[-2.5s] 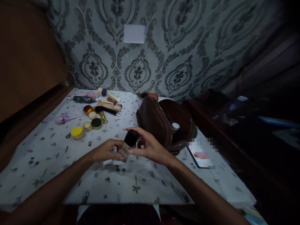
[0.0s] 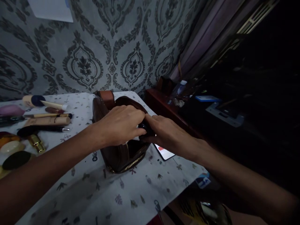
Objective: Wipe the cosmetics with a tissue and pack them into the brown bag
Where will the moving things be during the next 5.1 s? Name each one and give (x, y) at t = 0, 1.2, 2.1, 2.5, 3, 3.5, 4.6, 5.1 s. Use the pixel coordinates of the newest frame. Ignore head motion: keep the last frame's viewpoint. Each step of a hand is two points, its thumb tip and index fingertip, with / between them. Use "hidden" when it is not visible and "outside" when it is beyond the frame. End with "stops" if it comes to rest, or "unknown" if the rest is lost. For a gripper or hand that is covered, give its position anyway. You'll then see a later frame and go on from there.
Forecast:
foundation bottle with black cap: (145, 129) (142, 133) (145, 130) (143, 132) (143, 132) (144, 135) (141, 134) (141, 134)
white tissue: hidden (132, 131) (130, 137) (130, 139) (134, 140) (132, 138) hidden hidden
left hand: (144, 129)/(136, 125) (131, 132)/(130, 129) (135, 129)/(135, 123) (137, 135)/(143, 125) (144, 139)/(146, 132) (137, 135)/(141, 127) (133, 145)/(140, 120) (135, 144)/(138, 118)
right hand: (144, 138)/(140, 123) (143, 134)/(140, 129) (143, 132)/(143, 111) (142, 131)/(146, 111) (140, 140)/(145, 114) (145, 139)/(141, 129) (141, 139)/(141, 112) (141, 139)/(144, 112)

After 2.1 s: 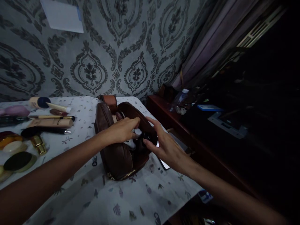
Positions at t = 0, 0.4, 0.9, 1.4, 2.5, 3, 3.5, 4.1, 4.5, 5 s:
white tissue: (131, 142) (132, 145) (135, 146) (133, 144) hidden hidden (137, 141) (127, 130) (117, 118) (117, 135)
left hand: (137, 136)/(137, 129) (139, 141)/(145, 131) (145, 146)/(148, 138) (138, 142)/(142, 133) (134, 151)/(142, 126) (136, 151)/(140, 124) (131, 141)/(135, 147) (131, 151)/(131, 158) (120, 104)/(124, 105) (120, 128)/(118, 130)
right hand: (145, 139)/(145, 117) (144, 138)/(149, 117) (141, 147)/(147, 121) (146, 146)/(143, 135) (142, 146)/(144, 118) (143, 146)/(146, 118) (144, 149)/(149, 123) (144, 150)/(144, 127) (143, 148)/(148, 127) (143, 141)/(149, 119)

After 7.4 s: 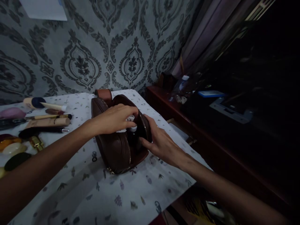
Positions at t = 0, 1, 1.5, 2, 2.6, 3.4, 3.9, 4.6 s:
dark bottle with white cap: (133, 129) hidden hidden (140, 125) stops
left hand: (135, 124)/(136, 120) (135, 126)/(134, 123) (130, 128)/(130, 125) (120, 144)/(115, 136) (122, 141)/(123, 133) (116, 134)/(116, 130) (116, 127)/(115, 123) (128, 129)/(125, 126)
right hand: (141, 138)/(142, 114) (142, 141)/(144, 114) (139, 135)/(137, 128) (139, 134)/(136, 127) stops

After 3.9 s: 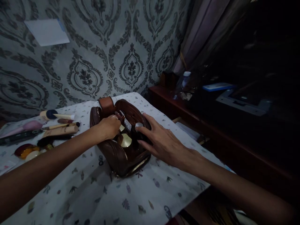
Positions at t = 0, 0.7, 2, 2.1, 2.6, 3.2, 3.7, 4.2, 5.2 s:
white tissue: hidden hidden (82, 189) (78, 194) outside (12, 204) (61, 196) (51, 190) (56, 201)
small jar with yellow lid: hidden hidden outside outside hidden hidden hidden (60, 195) (65, 190)
left hand: (119, 131)/(119, 128) (129, 132)/(127, 130) (81, 188)/(91, 176) (75, 199)/(90, 179) outside/(11, 183) (23, 199)/(31, 191) (61, 193)/(73, 172) (56, 174)/(69, 178) (58, 183)/(72, 186)
right hand: (141, 140)/(137, 130) (141, 141)/(135, 130) (113, 209)/(92, 208) (98, 210)/(81, 210) (62, 213)/(50, 215) (55, 215)/(56, 195) (65, 194)/(72, 178) (61, 206)/(69, 183) (61, 203)/(68, 177)

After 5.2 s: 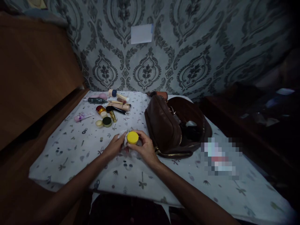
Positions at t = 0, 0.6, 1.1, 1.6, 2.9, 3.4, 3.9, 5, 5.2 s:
small jar with yellow lid: (133, 138) (138, 136) (138, 141) (188, 118) hidden (176, 143) (187, 140) (183, 140) (183, 140)
left hand: (129, 132)/(130, 140) (128, 136)/(123, 137) (136, 140)/(139, 132) (187, 124)/(183, 111) unknown
right hand: (127, 144)/(131, 133) (131, 140)/(135, 130) (130, 148)/(137, 127) (227, 140)/(235, 127) (212, 143)/(209, 138) (206, 144)/(206, 137) (206, 145)/(204, 138) unknown

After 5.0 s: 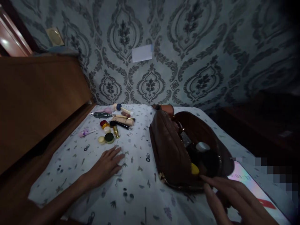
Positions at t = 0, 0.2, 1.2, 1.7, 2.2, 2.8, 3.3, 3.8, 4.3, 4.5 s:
slim cream cosmetic tube: (127, 111) (127, 111) (127, 111) (127, 111) (127, 111) (127, 111) (127, 111) (124, 112) (133, 153) (135, 156)
left hand: (120, 166)/(125, 156) (115, 162)/(121, 161) (88, 138)/(87, 131) (84, 137)/(89, 131) (83, 130)/(88, 126) (118, 121)/(121, 120) (123, 119)/(123, 117) (119, 116)/(120, 114) (132, 156)/(132, 153) (130, 156)/(130, 153)

